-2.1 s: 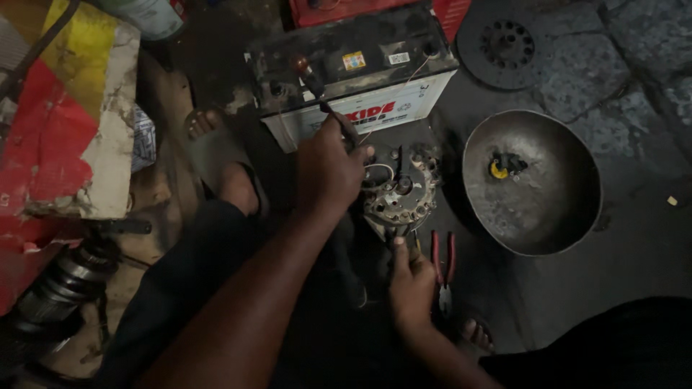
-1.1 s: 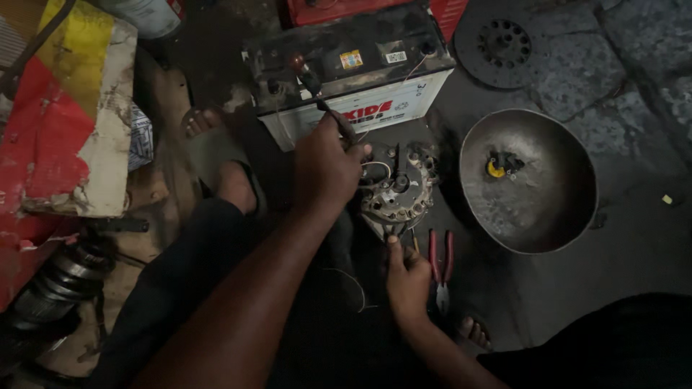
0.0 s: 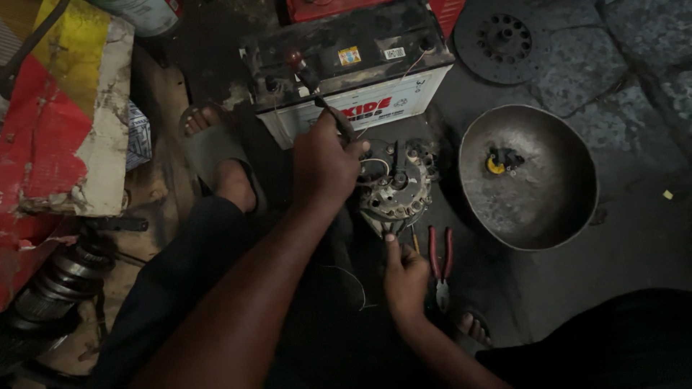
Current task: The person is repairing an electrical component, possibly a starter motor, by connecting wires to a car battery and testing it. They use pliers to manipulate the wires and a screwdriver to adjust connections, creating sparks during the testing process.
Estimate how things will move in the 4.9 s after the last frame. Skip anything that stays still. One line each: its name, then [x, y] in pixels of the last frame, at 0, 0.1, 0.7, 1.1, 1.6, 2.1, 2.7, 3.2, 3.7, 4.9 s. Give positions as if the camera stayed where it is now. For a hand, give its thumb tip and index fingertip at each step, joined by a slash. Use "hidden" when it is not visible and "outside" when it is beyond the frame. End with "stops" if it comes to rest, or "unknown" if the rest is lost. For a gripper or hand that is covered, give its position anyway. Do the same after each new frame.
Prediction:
red-handled pliers: [441, 270] [441, 270] [441, 270] [441, 270] [441, 270] [441, 270] [441, 270] [437, 243] [523, 241] hidden
test lamp with amber bulb: [302, 69] [302, 72] [306, 73] [297, 80] [294, 77] [258, 72] hidden hidden hidden [361, 272]
thin white wire: [355, 281] [355, 280] [461, 182] [445, 163] [464, 148] [414, 251] stops
left hand: [368, 145]/[349, 131] [367, 145]/[348, 132] [367, 145]/[348, 129] [362, 148]/[341, 133] [360, 150]/[340, 133] [321, 152]/[300, 139] [280, 219]/[270, 211] [258, 199]/[250, 196] [348, 258]/[343, 258] [356, 215]/[338, 186]
right hand: [391, 237]/[385, 263] [391, 235]/[388, 262] [477, 195]/[469, 189] [457, 171]/[457, 170] [465, 159]/[463, 156] [473, 181]/[513, 140] [466, 260]/[464, 239] [425, 241]/[442, 239] [465, 203]/[466, 200] [625, 96]/[603, 68]

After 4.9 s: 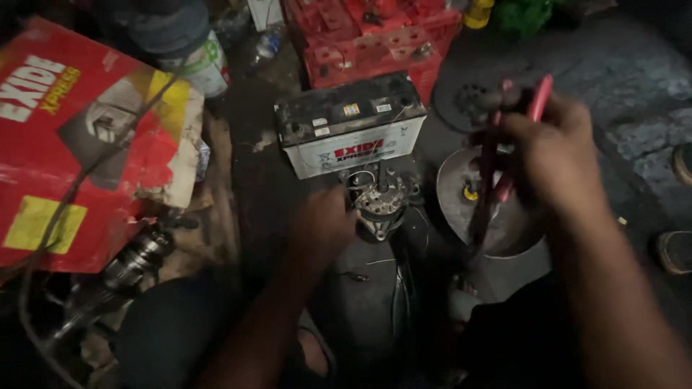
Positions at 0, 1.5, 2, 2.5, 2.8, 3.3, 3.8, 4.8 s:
red-handled pliers: [497, 178] [553, 94] [564, 62] [529, 70] [521, 67] [473, 132] [413, 134] [369, 119]
round metal alternator: [377, 203] [377, 203] [377, 203] [377, 203] [377, 203] [380, 204] [378, 199] [389, 190]
left hand: [356, 222]/[343, 202] [335, 218]/[327, 200] [314, 261]/[309, 256] [356, 281]/[351, 264] [336, 245]/[327, 219] [362, 230]/[346, 191] [370, 228]/[355, 220] [392, 225]/[366, 185]
right hand: [500, 120]/[490, 107] [504, 151]/[487, 133] [509, 156]/[497, 136] [511, 164]/[499, 153] [511, 155]/[495, 148] [499, 153]/[491, 142] [453, 165]/[451, 132] [409, 176]/[439, 130]

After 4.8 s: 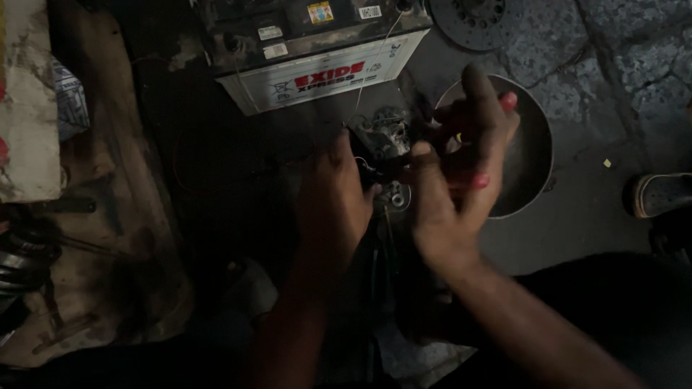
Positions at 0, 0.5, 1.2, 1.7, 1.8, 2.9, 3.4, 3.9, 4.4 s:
red-handled pliers: [443, 151] [428, 152] [419, 152] [421, 140] [424, 140] [423, 128] [602, 106] [607, 79] [684, 82]
round metal alternator: [381, 157] [379, 158] [379, 160] [381, 160] [382, 160] [372, 172] [373, 166] [368, 164] [371, 159]
left hand: [377, 191]/[341, 135] [371, 192]/[342, 134] [370, 185]/[340, 130] [379, 181]/[340, 124] [375, 182]/[341, 126] [372, 177]/[344, 123] [348, 165]/[348, 159] [335, 150]/[337, 145] [332, 147]/[332, 146]
right hand: [421, 150]/[477, 79] [436, 160]/[467, 83] [437, 149]/[416, 123] [450, 142]/[426, 82] [445, 145]/[432, 80] [446, 125]/[422, 78] outside outside outside

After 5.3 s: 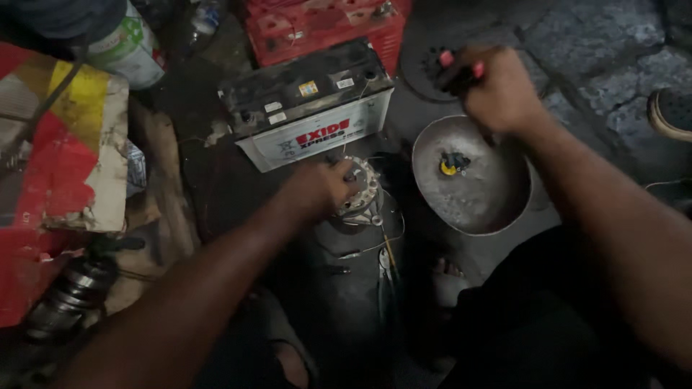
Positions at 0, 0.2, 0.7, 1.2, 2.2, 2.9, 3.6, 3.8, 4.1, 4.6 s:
red-handled pliers: [474, 92] [482, 90] [486, 93] [482, 97] [476, 101] [410, 159] [375, 294] [382, 287] [372, 296] [372, 296]
left hand: [335, 206]/[353, 189] [341, 192]/[345, 186] [342, 195]/[354, 181] [349, 190]/[362, 179] [337, 206]/[352, 183] [348, 194]/[351, 184] [366, 188]/[367, 185] [369, 186]/[369, 187] [367, 186]/[368, 186] [362, 191]/[358, 190]
right hand: [458, 74]/[439, 73] [466, 71]/[456, 74] [470, 75]/[456, 70] [466, 86]/[449, 79] [462, 93]/[445, 87] [416, 185]/[400, 171] [334, 328]/[329, 311] [350, 320]/[340, 303] [426, 215]/[419, 201] [429, 130]/[422, 120]

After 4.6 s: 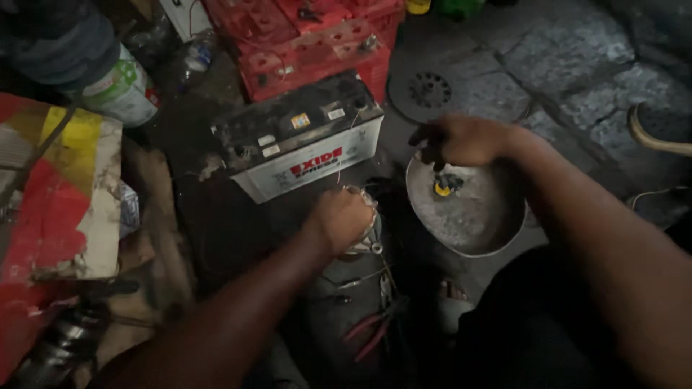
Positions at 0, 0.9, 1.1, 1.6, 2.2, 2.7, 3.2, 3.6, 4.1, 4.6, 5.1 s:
left hand: [359, 219]/[355, 218] [344, 237]/[350, 220] [359, 217]/[357, 215] [357, 216]/[356, 215] [354, 220]/[354, 217] [345, 221]/[349, 214] [340, 229]/[344, 214] [338, 234]/[342, 215] [342, 226]/[352, 200] [339, 242]/[344, 216] [350, 210]/[347, 203]
right hand: [422, 157]/[414, 146] [401, 163]/[390, 155] [406, 165]/[394, 152] [396, 172]/[392, 160] [398, 177]/[391, 163] [397, 177]/[392, 162] [393, 180]/[388, 163] [401, 177]/[388, 162] [397, 179]/[385, 163] [392, 180]/[387, 164] [396, 189]/[380, 174]

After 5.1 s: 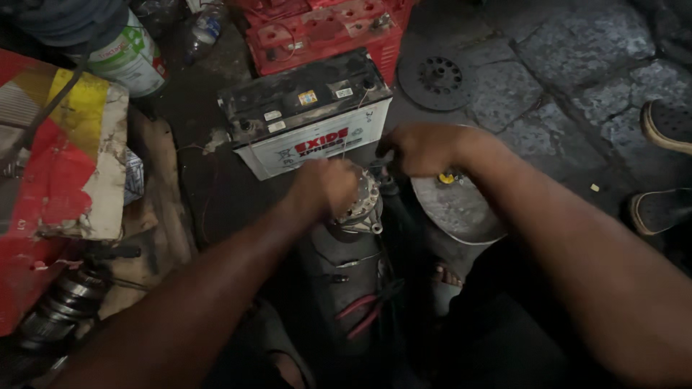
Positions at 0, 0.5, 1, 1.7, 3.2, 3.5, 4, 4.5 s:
left hand: [352, 189]/[350, 182] [319, 154]/[311, 150] [321, 150]/[314, 145] [318, 158]/[305, 158] [317, 276]/[316, 275] [323, 284]/[318, 276] [334, 275]/[335, 257] [351, 263]/[347, 256]
right hand: [400, 170]/[384, 155] [378, 180]/[362, 177] [383, 191]/[372, 184] [390, 135]/[380, 128] [457, 118]/[460, 74] [453, 154]/[444, 134] [434, 176]/[423, 152] [439, 177]/[436, 159]

